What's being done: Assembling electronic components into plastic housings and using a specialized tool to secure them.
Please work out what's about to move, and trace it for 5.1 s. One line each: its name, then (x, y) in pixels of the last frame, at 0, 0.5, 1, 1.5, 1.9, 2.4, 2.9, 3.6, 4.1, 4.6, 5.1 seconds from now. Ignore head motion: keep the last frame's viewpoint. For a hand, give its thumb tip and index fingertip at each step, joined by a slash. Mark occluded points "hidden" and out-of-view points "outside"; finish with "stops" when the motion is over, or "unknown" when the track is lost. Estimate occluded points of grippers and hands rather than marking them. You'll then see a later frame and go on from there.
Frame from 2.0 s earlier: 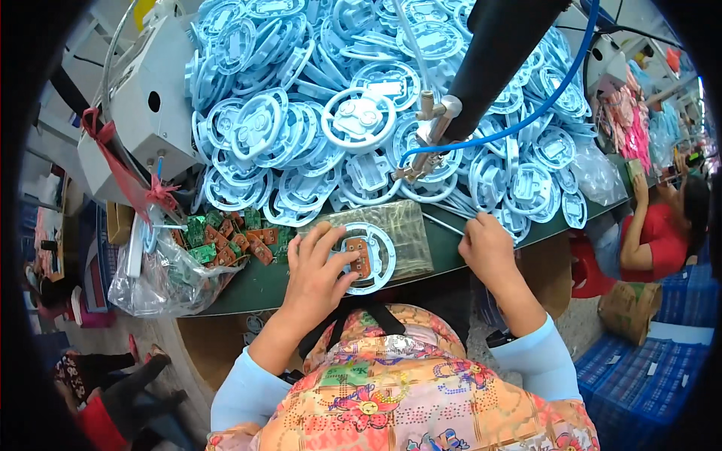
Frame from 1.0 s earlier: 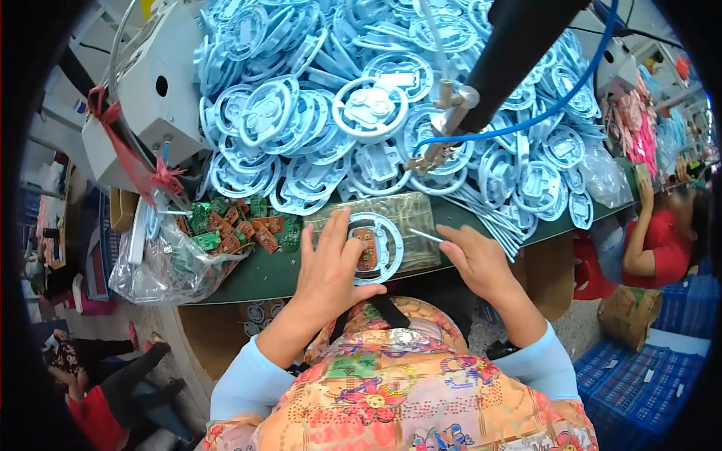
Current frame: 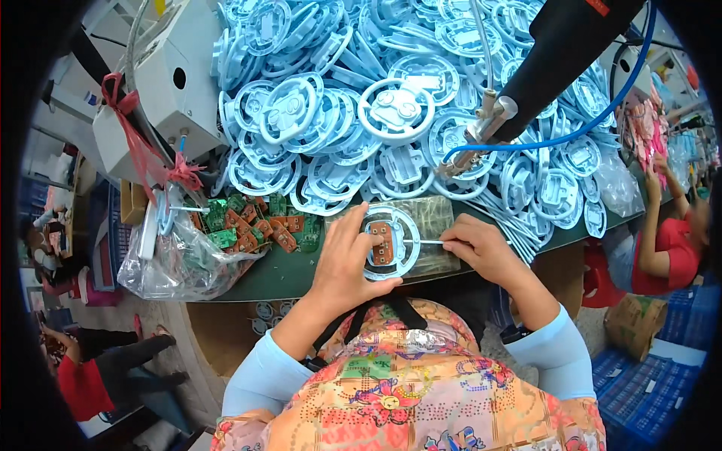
black electric screwdriver: (544, 65) (544, 65) (544, 65) (544, 65) (545, 62) (570, 114) (550, 101) (581, 83) (521, 69) (517, 73) (602, 80)
left hand: (391, 278)/(379, 239) (391, 280)/(381, 241) (393, 283)/(383, 242) (396, 285)/(383, 242) (396, 261)/(383, 241) (392, 262)/(383, 237) (391, 262)/(380, 240) (382, 274)/(383, 242) (381, 280)/(385, 243) (381, 281)/(384, 244) (394, 270)/(390, 230)
right hand: (447, 247)/(446, 241) (444, 248)/(445, 240) (440, 247)/(440, 241) (444, 246)/(445, 240) (522, 90)/(516, 39) (484, 156)/(487, 12) (444, 149)/(461, 35) (501, 90)/outside (401, 100)/(419, 18) (401, 103)/(424, 34) (533, 74)/outside

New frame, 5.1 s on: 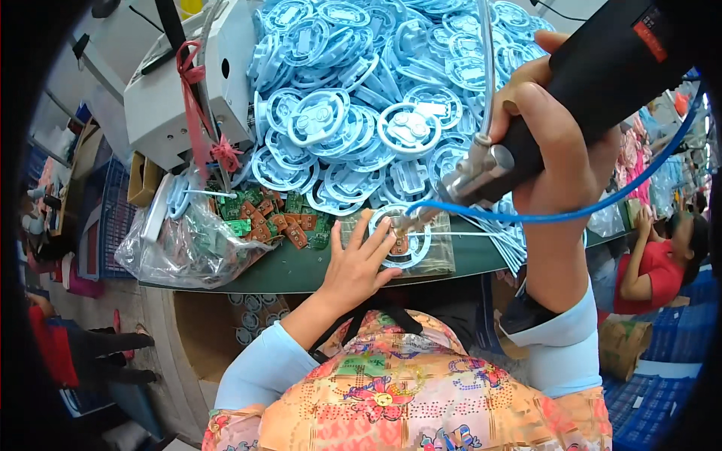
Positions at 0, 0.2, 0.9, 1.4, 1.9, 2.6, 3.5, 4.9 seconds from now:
black electric screwdriver: (575, 107) (553, 127) (536, 151) (530, 131) (532, 130) (564, 101) (544, 94) (544, 94)
light blue steering-wheel cover: (317, 117) (317, 117) (317, 117) (317, 117) (317, 117) (317, 117) (315, 116) (440, 241)
left hand: (394, 273)/(394, 235) (391, 274)/(393, 238) (392, 272)/(396, 237) (397, 273)/(390, 241) (397, 275)/(389, 244) (395, 277)/(391, 245) (306, 136)/(302, 101) (386, 256)/(386, 233)
right hand: (521, 97)/(521, 40) (482, 141)/(493, 75) (455, 181)/(478, 124) (466, 156)/(483, 91) (466, 153)/(483, 95) (516, 106)/(534, 66) (464, 241)/(470, 223) (423, 286)/(452, 214)

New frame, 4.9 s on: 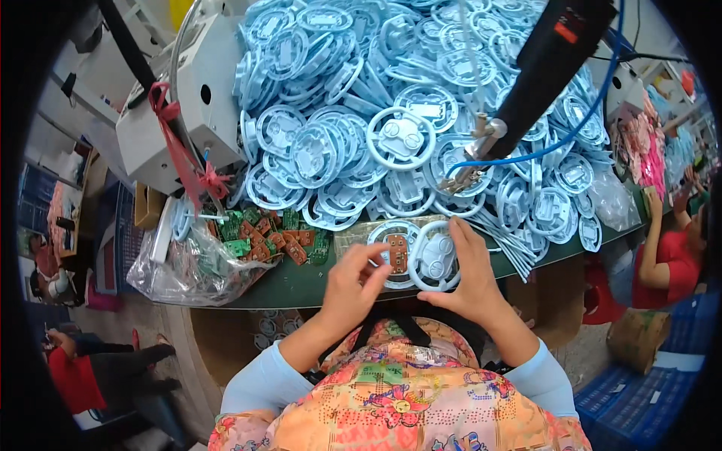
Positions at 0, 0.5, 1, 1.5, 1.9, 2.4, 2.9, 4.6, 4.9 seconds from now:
thin light blue plastic rod: (485, 251) (485, 251) (485, 251) (485, 251) (485, 251) (485, 251) (478, 251) (453, 270) (455, 272)
black electric screwdriver: (532, 85) (532, 85) (532, 85) (532, 85) (532, 85) (532, 85) (532, 85) (481, 88) (465, 78)
light blue steering-wheel cover: (437, 257) (359, 255) (350, 253) (350, 253) (352, 255) (351, 251) (373, 253) hidden hidden
left hand: (386, 270)/(385, 246) (375, 258)/(380, 243) (375, 256)/(383, 242) (376, 258)/(384, 248) (377, 258)/(385, 249) (386, 264)/(382, 251) (381, 263)/(378, 245) (388, 282)/(359, 230) (389, 280)/(353, 228)
right hand: (426, 298)/(453, 224) (415, 291)/(400, 219) (419, 293)/(399, 223) (418, 295)/(403, 223) (418, 298)/(404, 228) (417, 296)/(402, 233) (425, 273)/(431, 222) (407, 114)/(422, 63) (401, 109)/(413, 54)

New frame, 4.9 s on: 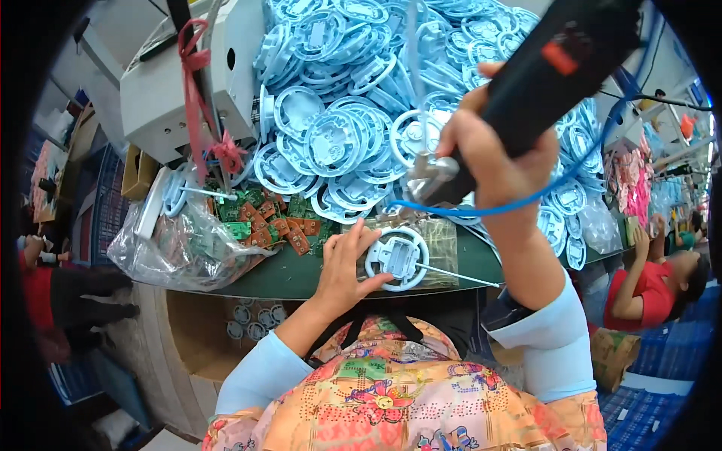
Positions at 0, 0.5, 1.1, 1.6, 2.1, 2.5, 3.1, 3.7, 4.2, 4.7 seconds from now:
light blue steering-wheel housing base: (397, 259) (398, 260) (398, 260) (399, 256) (399, 258) (399, 243) (399, 244) (399, 245) (401, 250) (387, 247)
thin light blue plastic rod: (458, 274) (451, 272) (441, 269) (458, 274) (460, 270) (467, 253) (466, 249) (466, 245) (461, 253) (456, 262)
black electric screwdriver: (525, 101) (472, 109) (449, 113) (588, 140) (550, 140) (590, 182) (533, 178) (589, 176) (539, 162) (587, 158)
left hand: (389, 277)/(363, 221) (390, 282)/(370, 243) (392, 287)/(373, 241) (391, 292)/(392, 240) (391, 291)/(391, 237) (397, 278)/(391, 226) (402, 277)/(395, 231) (397, 276)/(397, 220) (395, 276)/(399, 222) (409, 278)/(424, 249)
right hand: (466, 115)/(483, 67) (406, 129)/(432, 64) (383, 137)/(410, 85) (530, 133)/(547, 85) (500, 136)/(518, 103) (541, 168)/(551, 99) (447, 191)/(476, 139) (515, 172)/(541, 117) (465, 180)/(492, 120) (534, 147)/(549, 106)

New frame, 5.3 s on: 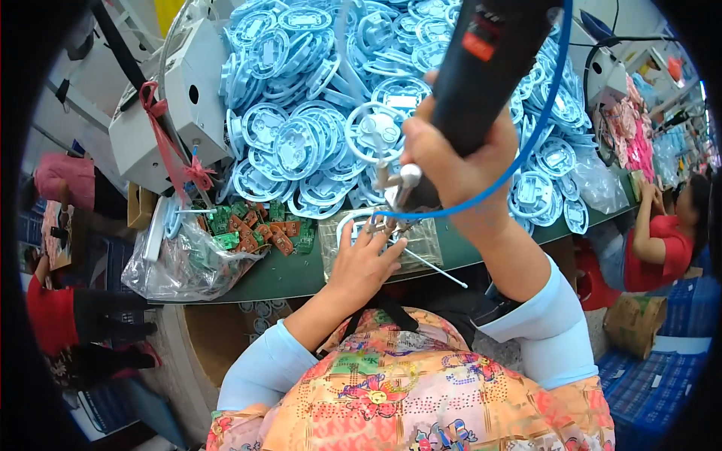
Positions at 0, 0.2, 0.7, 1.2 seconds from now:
thin light blue plastic rod: (434, 267) (433, 225) (426, 225) (429, 232)
black electric screwdriver: (468, 96) (489, 63) (467, 52) (504, 68)
left hand: (395, 267)/(404, 242) (397, 263)/(400, 236) (380, 208)/(375, 198) (363, 268)/(357, 222)
right hand: (416, 121)/(437, 76) (434, 68)/(462, 29) (404, 63)/(440, 26) (485, 102)/(504, 74)

